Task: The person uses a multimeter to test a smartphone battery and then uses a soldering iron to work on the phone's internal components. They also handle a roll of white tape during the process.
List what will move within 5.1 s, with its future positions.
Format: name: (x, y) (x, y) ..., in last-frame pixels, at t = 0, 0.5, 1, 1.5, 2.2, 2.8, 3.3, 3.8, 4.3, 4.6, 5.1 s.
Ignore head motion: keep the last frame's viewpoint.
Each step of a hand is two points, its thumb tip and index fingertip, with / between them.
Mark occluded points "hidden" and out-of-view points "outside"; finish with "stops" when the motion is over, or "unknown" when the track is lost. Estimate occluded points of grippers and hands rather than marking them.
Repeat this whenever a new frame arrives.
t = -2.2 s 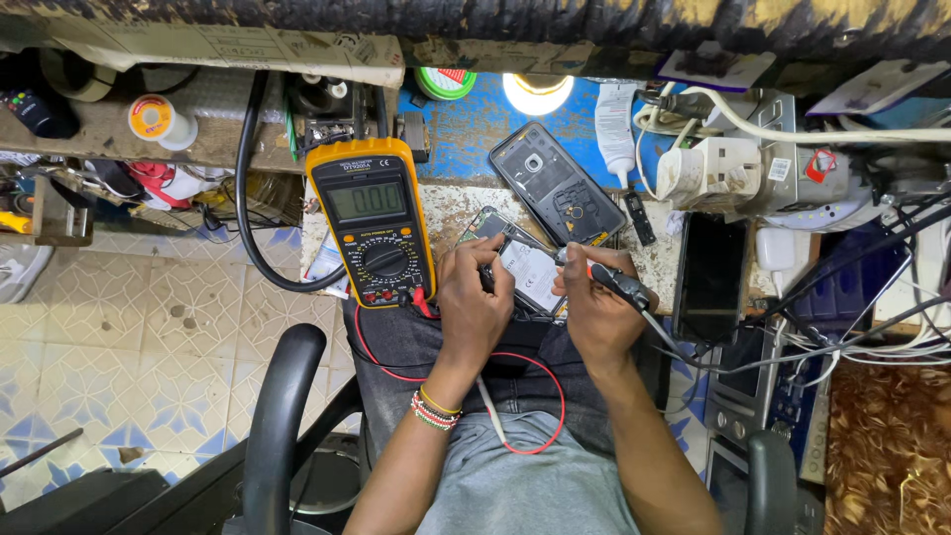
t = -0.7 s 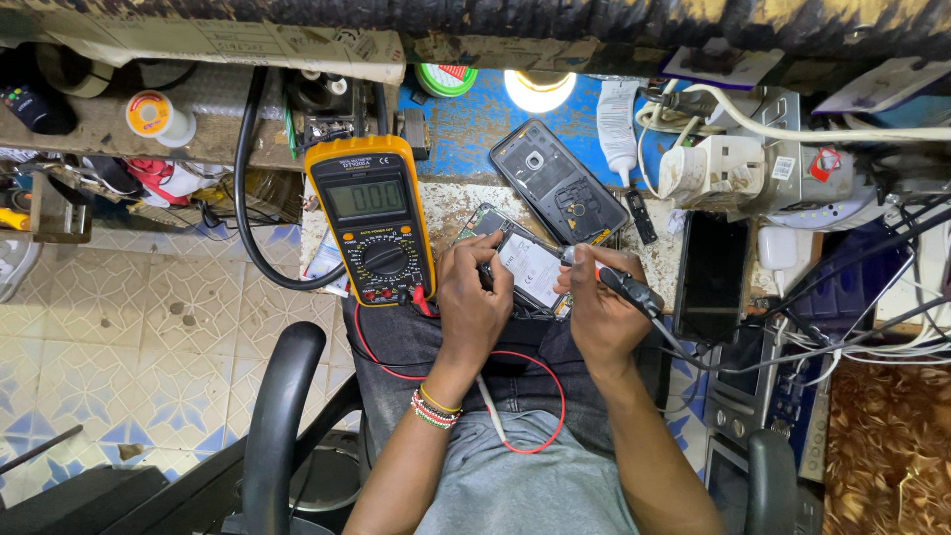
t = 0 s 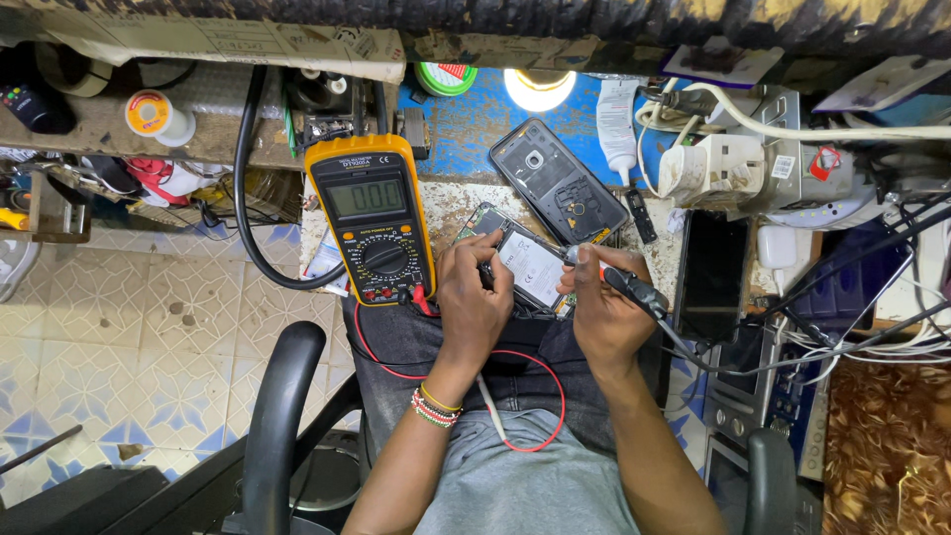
soldering iron: (605, 273) (604, 273) (604, 273) (604, 273) (602, 273) (593, 267) (628, 282) (644, 308) (700, 353) (713, 387) (757, 409)
opened smartphone with exposed battery: (520, 260) (520, 260) (520, 260) (520, 260) (520, 260) (520, 260) (521, 266) (522, 278) (545, 287) stops
left hand: (492, 255)/(493, 254) (492, 257)/(494, 254) (491, 256)/(493, 255) (492, 257)/(494, 254) (491, 255)/(493, 254) (491, 256)/(491, 254) (499, 268)/(495, 262) (492, 318)/(482, 306) (449, 371)/(435, 368) (404, 362)/(393, 364) (405, 350)/(393, 357)
right hand: (585, 251)/(588, 246) (584, 251)/(587, 246) (587, 252)/(587, 247) (586, 251)/(587, 248) (582, 251)/(584, 248) (574, 246)/(573, 245) (610, 258)/(611, 259) (629, 277)/(599, 301) (691, 328)/(679, 304) (720, 385)/(700, 353) (768, 401)/(737, 375)

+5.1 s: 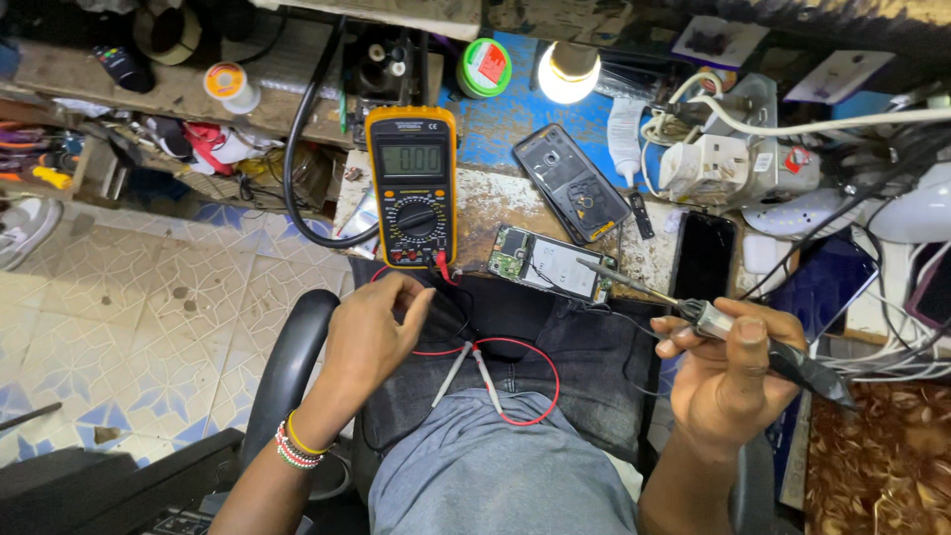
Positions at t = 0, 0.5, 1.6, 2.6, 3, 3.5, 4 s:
soldering iron: (739, 334) (654, 354) (687, 354) (680, 337) (686, 338) (684, 330) (664, 323)
yellow digital multimeter: (413, 187) (413, 187) (423, 183) (419, 195) (499, 134) (507, 119) (507, 120)
left hand: (430, 296)/(417, 303) (495, 303)/(488, 308) (467, 202)/(363, 152) (413, 182)/(416, 164) (508, 113)/(501, 110) (488, 112)/(459, 81) (429, 222)/(403, 178)
right hand: (747, 322)/(723, 311) (631, 351)/(640, 330) (664, 349)/(666, 335) (660, 329)/(660, 315) (663, 330)/(666, 315) (663, 321)/(666, 306) (642, 311)/(645, 295)

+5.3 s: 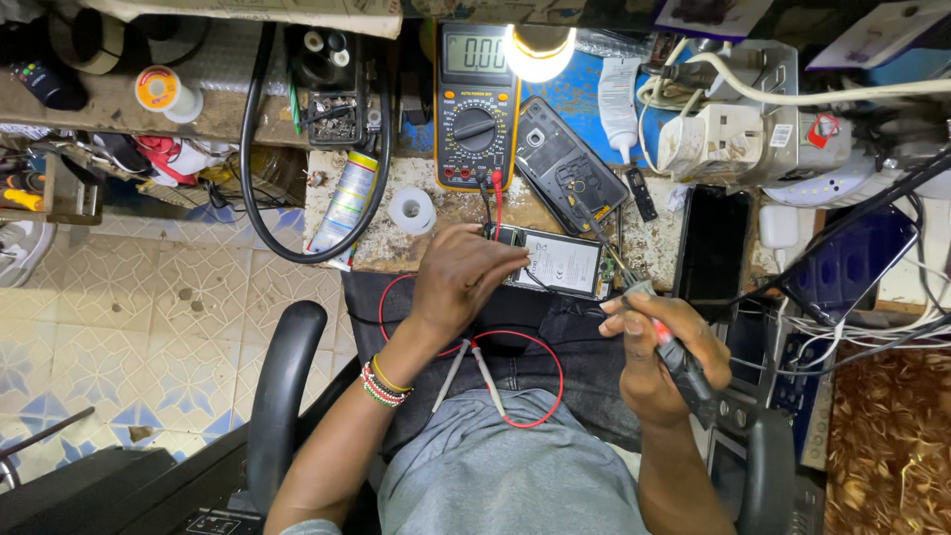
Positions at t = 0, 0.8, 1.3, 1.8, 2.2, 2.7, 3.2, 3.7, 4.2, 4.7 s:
soldering iron: (658, 325) (655, 331) (597, 325) (562, 378) (586, 377) (573, 325) (662, 332) (673, 327) (674, 316) (676, 308)
white spool of solder wire: (412, 210) (409, 232) (414, 284) (443, 257) (460, 287) (465, 313) (485, 279) (513, 298) (501, 296) (490, 279)
left hand: (517, 261)/(526, 249) (426, 245)/(409, 196) (439, 296)/(416, 245) (442, 262)/(433, 236) (434, 270)/(481, 267) (511, 332)/(514, 293) (519, 284)/(516, 265) (516, 309)/(520, 276) (516, 304)/(510, 282) (509, 271)/(503, 256)
right hand: (633, 312)/(632, 297) (622, 317)/(622, 302) (548, 347)/(564, 302) (516, 377)/(526, 371) (536, 361)/(557, 375) (539, 309)/(539, 308) (629, 325)/(640, 310) (642, 322)/(652, 303) (643, 308)/(649, 291) (650, 302)/(655, 284)

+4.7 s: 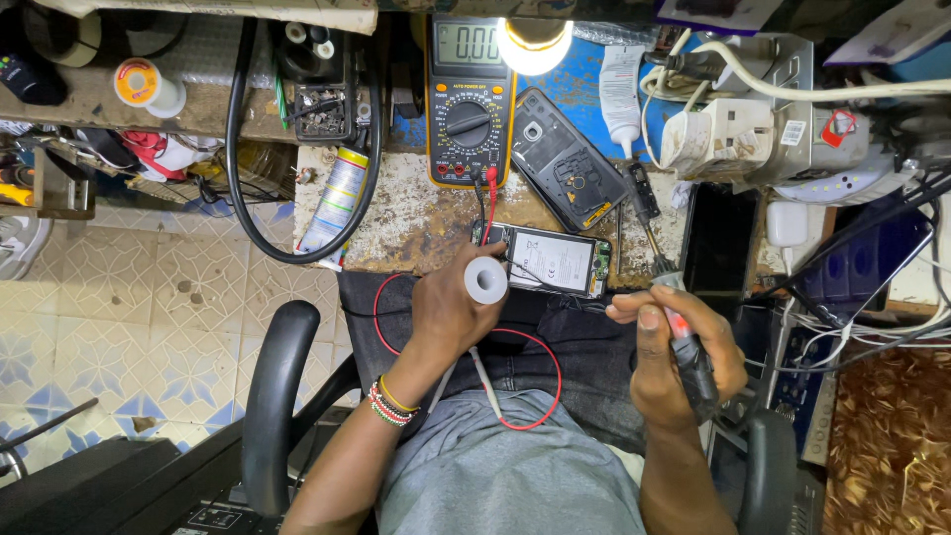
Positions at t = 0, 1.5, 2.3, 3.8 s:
soldering iron: (678, 317) (611, 268) (604, 278) (605, 278)
left hand: (505, 272)/(499, 257) (495, 249)/(486, 260) stops
right hand: (650, 310)/(655, 291) (598, 251)/(589, 251) (587, 254)/(582, 248) (588, 254)/(578, 248)

